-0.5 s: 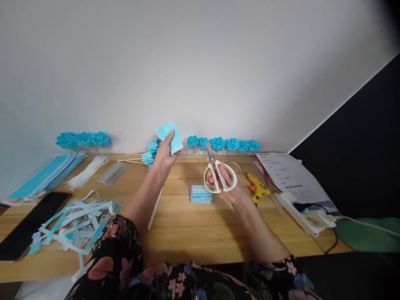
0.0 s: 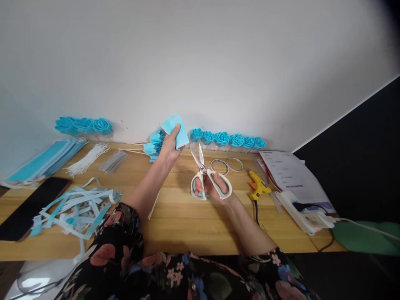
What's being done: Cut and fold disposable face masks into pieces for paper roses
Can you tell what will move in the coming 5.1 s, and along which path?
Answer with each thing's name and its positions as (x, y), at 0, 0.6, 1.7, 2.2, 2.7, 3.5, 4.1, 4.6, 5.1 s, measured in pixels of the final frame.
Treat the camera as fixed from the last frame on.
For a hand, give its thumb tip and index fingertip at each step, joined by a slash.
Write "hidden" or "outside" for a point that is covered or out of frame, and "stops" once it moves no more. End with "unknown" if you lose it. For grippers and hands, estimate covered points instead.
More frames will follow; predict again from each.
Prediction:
white-handled scissors: (206, 175) (205, 175) (210, 171) (210, 171) (209, 172) (208, 173) (211, 170) stops
blue face mask piece: (176, 131) (181, 133) (193, 141) (192, 140) (191, 140) (189, 138) (194, 142) (196, 143) (197, 144)
left hand: (181, 123)/(178, 127) (186, 126)/(183, 128) (199, 135)/(195, 135) (197, 134)/(193, 134) (195, 133)/(193, 134) (195, 132)/(191, 133) (200, 136)/(196, 136) (201, 137)/(197, 137) (202, 138)/(198, 138)
right hand: (216, 172)/(194, 172) (212, 172)/(195, 173) (217, 167)/(201, 167) (218, 167)/(202, 166) (216, 168)/(201, 167) (216, 168)/(202, 177) (219, 166)/(206, 174) (219, 165)/(206, 169) (220, 164)/(206, 168)

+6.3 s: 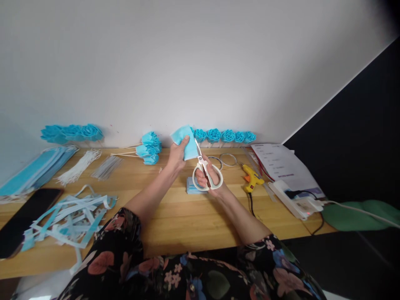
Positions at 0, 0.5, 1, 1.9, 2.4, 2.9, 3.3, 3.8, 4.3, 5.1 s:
left hand: (190, 134)/(187, 136) (191, 135)/(188, 136) (192, 136)/(189, 137) (194, 137)/(191, 138) (197, 140)/(193, 141) (197, 140)/(194, 141) (196, 139)/(193, 142) (196, 139)/(193, 141) (194, 136)/(190, 138) (194, 137)/(191, 139)

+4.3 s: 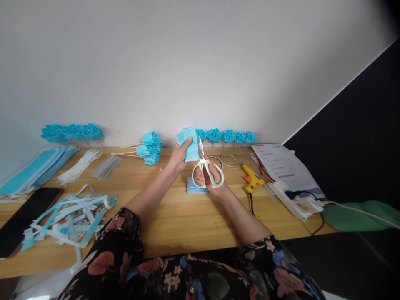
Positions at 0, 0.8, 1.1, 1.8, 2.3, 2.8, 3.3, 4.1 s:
left hand: (194, 136)/(191, 138) (194, 137)/(191, 139) (196, 138)/(193, 141) (196, 139)/(193, 142) stops
right hand: (210, 161)/(199, 160) (209, 161)/(199, 160) (210, 160)/(201, 161) (211, 160)/(199, 159) (212, 159)/(202, 158) (212, 157)/(203, 161) (214, 158)/(202, 158) (211, 161)/(201, 152)

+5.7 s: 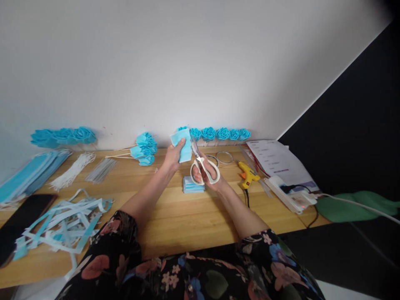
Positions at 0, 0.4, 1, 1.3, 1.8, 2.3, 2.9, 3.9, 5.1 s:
white-handled scissors: (201, 163) (202, 162) (201, 162) (202, 161) (205, 160) (206, 160) (205, 161) (208, 159) (218, 166)
blue face mask piece: (183, 144) (184, 144) (185, 145) (186, 147) (191, 150) (192, 151) (192, 151) (195, 153) (190, 148)
left hand: (187, 138)/(185, 142) (187, 138)/(185, 141) (188, 138)/(186, 142) (191, 141)/(188, 145) (196, 144)/(192, 149) (197, 144)/(193, 151) (198, 144)/(193, 151) (199, 146)/(197, 152) (195, 140)/(192, 144)
right hand: (203, 159)/(193, 156) (203, 158)/(194, 156) (203, 158)/(194, 156) (206, 157)/(196, 157) (208, 155)/(197, 156) (208, 157)/(199, 152) (209, 158)/(199, 152) (213, 154)/(204, 158) (220, 162)/(218, 156)

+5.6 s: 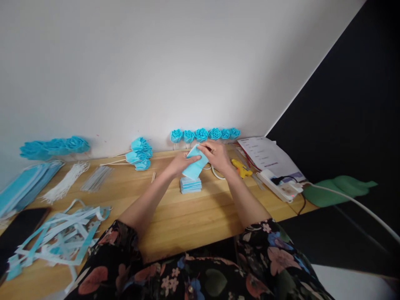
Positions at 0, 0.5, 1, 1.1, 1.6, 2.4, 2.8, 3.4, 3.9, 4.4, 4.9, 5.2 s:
blue face mask piece: (195, 163) (198, 153) (200, 153) (200, 153) (201, 154) (193, 159) (186, 166) (187, 159) (183, 159) (189, 162) stops
white mask layer piece: hidden hidden hidden hidden hidden hidden (178, 173) (158, 175) stops
left hand: (202, 157)/(197, 160) (190, 147)/(185, 153) (192, 146)/(187, 151) (191, 145)/(188, 150) (191, 148)/(189, 153) (194, 154)/(189, 157) (183, 158)/(179, 161) (182, 152)/(191, 161) (180, 155)/(179, 157) (186, 160)/(187, 160) stops
right hand: (199, 147)/(198, 150) (213, 145)/(211, 151) (215, 145)/(213, 151) (215, 145)/(213, 151) (213, 145)/(211, 151) (199, 155)/(199, 156) (196, 156)/(197, 163) (195, 160)/(189, 159) (189, 164)/(187, 164) (194, 158)/(191, 159) (194, 159)/(191, 155) (195, 157)/(192, 153)

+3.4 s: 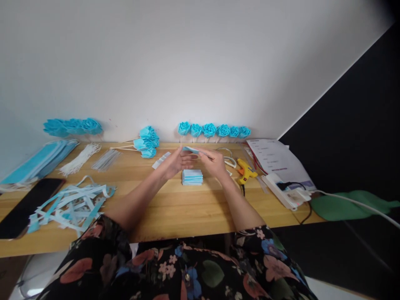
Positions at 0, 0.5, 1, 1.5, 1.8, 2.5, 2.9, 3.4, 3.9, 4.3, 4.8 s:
left hand: (187, 143)/(195, 153) (186, 146)/(184, 149) (190, 152)/(191, 153) (193, 152)/(193, 153) (193, 152)/(193, 153) (191, 151)/(191, 154) (191, 151)/(191, 153) (191, 155)/(191, 156) (190, 150)/(186, 150) stops
right hand: (199, 152)/(194, 151) (193, 156)/(191, 156) (199, 151)/(196, 152) (198, 152)/(196, 148) (199, 150)/(197, 146) (198, 151)/(203, 157) (198, 151)/(202, 158) (193, 156)/(193, 158) (195, 157)/(195, 145) stops

